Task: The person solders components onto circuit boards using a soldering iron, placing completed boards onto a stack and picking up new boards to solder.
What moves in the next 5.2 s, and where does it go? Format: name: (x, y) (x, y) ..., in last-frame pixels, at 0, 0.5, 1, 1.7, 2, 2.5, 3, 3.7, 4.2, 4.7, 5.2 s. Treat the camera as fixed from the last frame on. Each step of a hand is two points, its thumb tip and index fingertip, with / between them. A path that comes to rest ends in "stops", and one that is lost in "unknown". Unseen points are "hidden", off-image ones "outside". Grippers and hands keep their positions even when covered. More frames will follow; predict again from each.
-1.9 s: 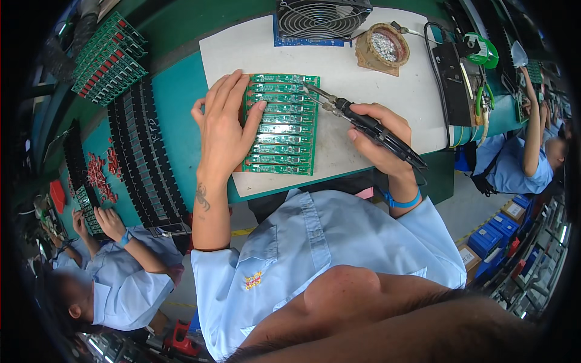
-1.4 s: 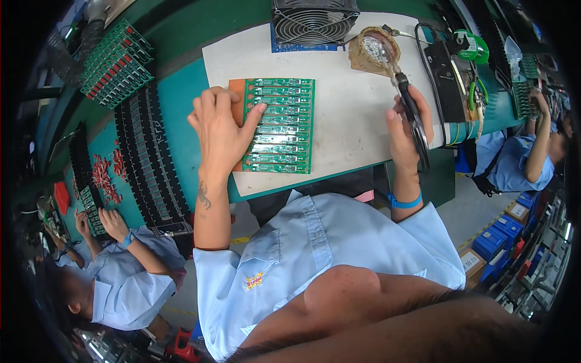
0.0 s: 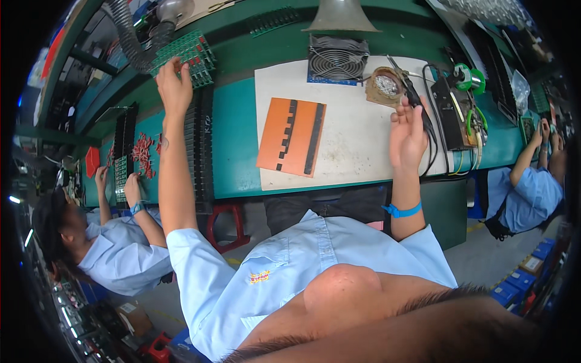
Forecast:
black soldering iron: (411, 93) (398, 99) stops
green circuit board panel: (182, 52) (185, 55) (195, 71) (241, 100) (248, 108) (291, 135) (296, 136) (308, 129) (311, 118) (333, 141) (325, 149)
orange plate with metal back: (291, 137) (291, 137) (295, 145) (329, 169) (324, 144) (324, 127) (328, 125) (330, 122) (347, 126) (339, 162) (319, 172)
left hand: (188, 68)/(181, 57) (172, 59)/(172, 56) (170, 69)/(172, 64) (218, 102)/(220, 98) (223, 113)/(226, 108) (280, 138)/(280, 132) (287, 141)/(285, 132) (299, 138)/(294, 127) (316, 143)/(305, 129) (285, 91)/(324, 107) (313, 135)/(318, 117)
right hand: (417, 109)/(415, 99) (356, 116)/(348, 99) (264, 155)/(266, 114) (318, 196)/(297, 176) (354, 169)/(338, 149) (334, 132)/(344, 102) (330, 132)/(344, 102) (342, 129)/(355, 97) (354, 144)/(362, 124) (354, 153)/(354, 148) (328, 191)/(328, 173)

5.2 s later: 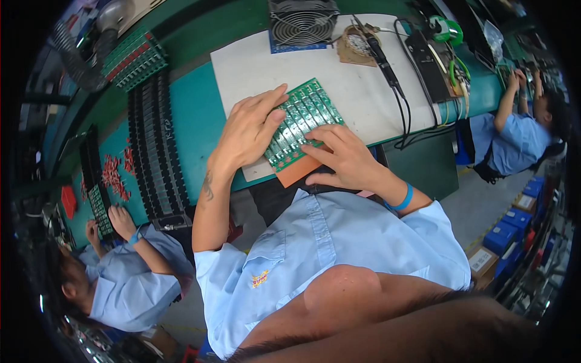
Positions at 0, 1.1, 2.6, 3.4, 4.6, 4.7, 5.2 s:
black soldering iron: (380, 58) (382, 62) (387, 114) hidden (388, 125) (388, 125) (378, 120)
green circuit board panel: (300, 123) (287, 110) stops
left hand: (283, 112)/(284, 90) (314, 103)/(314, 78) unknown
right hand: (310, 168)/(307, 149) (384, 72)/(377, 60) (367, 138)/(368, 114) unknown

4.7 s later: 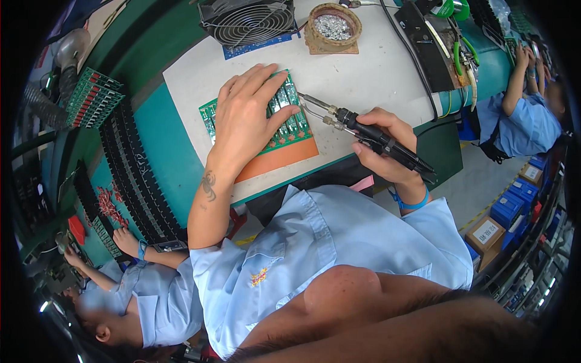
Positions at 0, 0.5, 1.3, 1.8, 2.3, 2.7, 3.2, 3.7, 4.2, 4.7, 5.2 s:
black soldering iron: (374, 137) (363, 133) (363, 131) (380, 103) (355, 132) (353, 131) (359, 135) (346, 132) (337, 136) (346, 131) (347, 143)
left hand: (288, 107)/(283, 77) (283, 113)/(274, 84) (282, 111)/(275, 84) (280, 112)/(274, 82) (273, 116)/(268, 86) (272, 115)/(267, 86) (273, 115)/(267, 86) (268, 119)/(263, 87) (267, 121)/(263, 86) (265, 121)/(256, 88) (263, 119)/(253, 84)
right hand: (356, 150)/(357, 120) (344, 145)/(344, 118) (349, 145)/(347, 115) (359, 119)/(370, 88) (338, 144)/(335, 117) (336, 146)/(332, 118) (341, 149)/(339, 120) (330, 147)/(325, 119) (326, 143)/(322, 119) (327, 140)/(326, 118) (331, 155)/(324, 131)

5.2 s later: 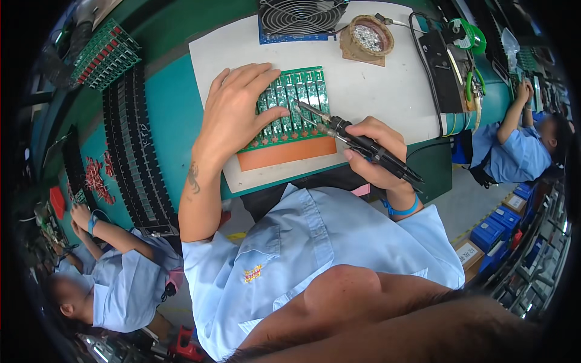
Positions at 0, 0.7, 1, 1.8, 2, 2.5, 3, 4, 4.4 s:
black soldering iron: (365, 145) (353, 137) (365, 140) hidden hidden hidden hidden (378, 118) (377, 120)
left hand: (282, 111)/(279, 74) (278, 114)/(278, 82) (278, 111)/(277, 78) (250, 167)/(215, 98) (263, 156)/(237, 92) unknown
right hand: (347, 155)/(346, 130) (339, 147)/(337, 124) (346, 150)/(346, 126) (357, 119)/(369, 95) (357, 118)/(368, 95) (356, 133)/(365, 111) (350, 129)/(359, 105) (358, 123)/(369, 99) (362, 126)/(374, 100)

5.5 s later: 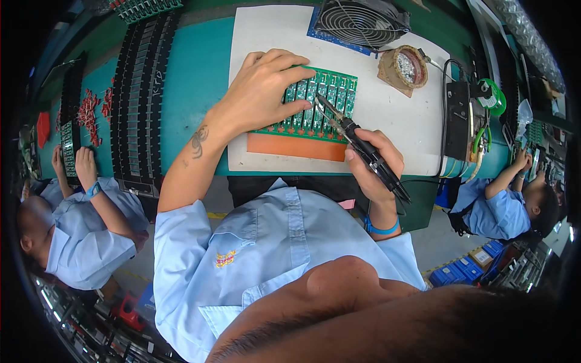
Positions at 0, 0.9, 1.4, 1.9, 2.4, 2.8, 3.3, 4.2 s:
black soldering iron: (365, 149) (413, 142) (361, 147) (359, 145) (365, 150) (353, 142) stops
left hand: (302, 102)/(309, 76) (302, 101)/(310, 75) (293, 99)/(302, 74) (295, 99)/(304, 74) (292, 95)/(301, 71) stops
right hand: (347, 155)/(354, 133) (392, 138)/(412, 123) (343, 154)/(349, 131) (343, 152)/(348, 128) (345, 156)/(353, 133) (337, 149)/(342, 125) stops

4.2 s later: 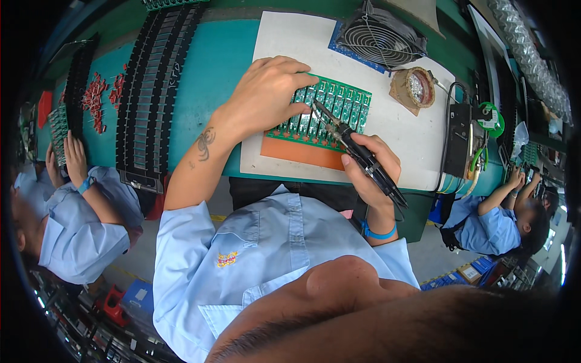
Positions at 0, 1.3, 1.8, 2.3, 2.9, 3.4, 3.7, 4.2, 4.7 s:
black soldering iron: (360, 154) (354, 150) (354, 149) (359, 150) (363, 151) (361, 156) (351, 148) (349, 144) (380, 156)
right hand: (344, 160)/(351, 138) (337, 156)/(344, 134) (339, 156)/(345, 132) (342, 156)/(349, 133) (344, 158)/(353, 135) (342, 164)/(352, 139) (334, 155)/(341, 132) (333, 152)/(337, 128) (363, 155)/(379, 133)

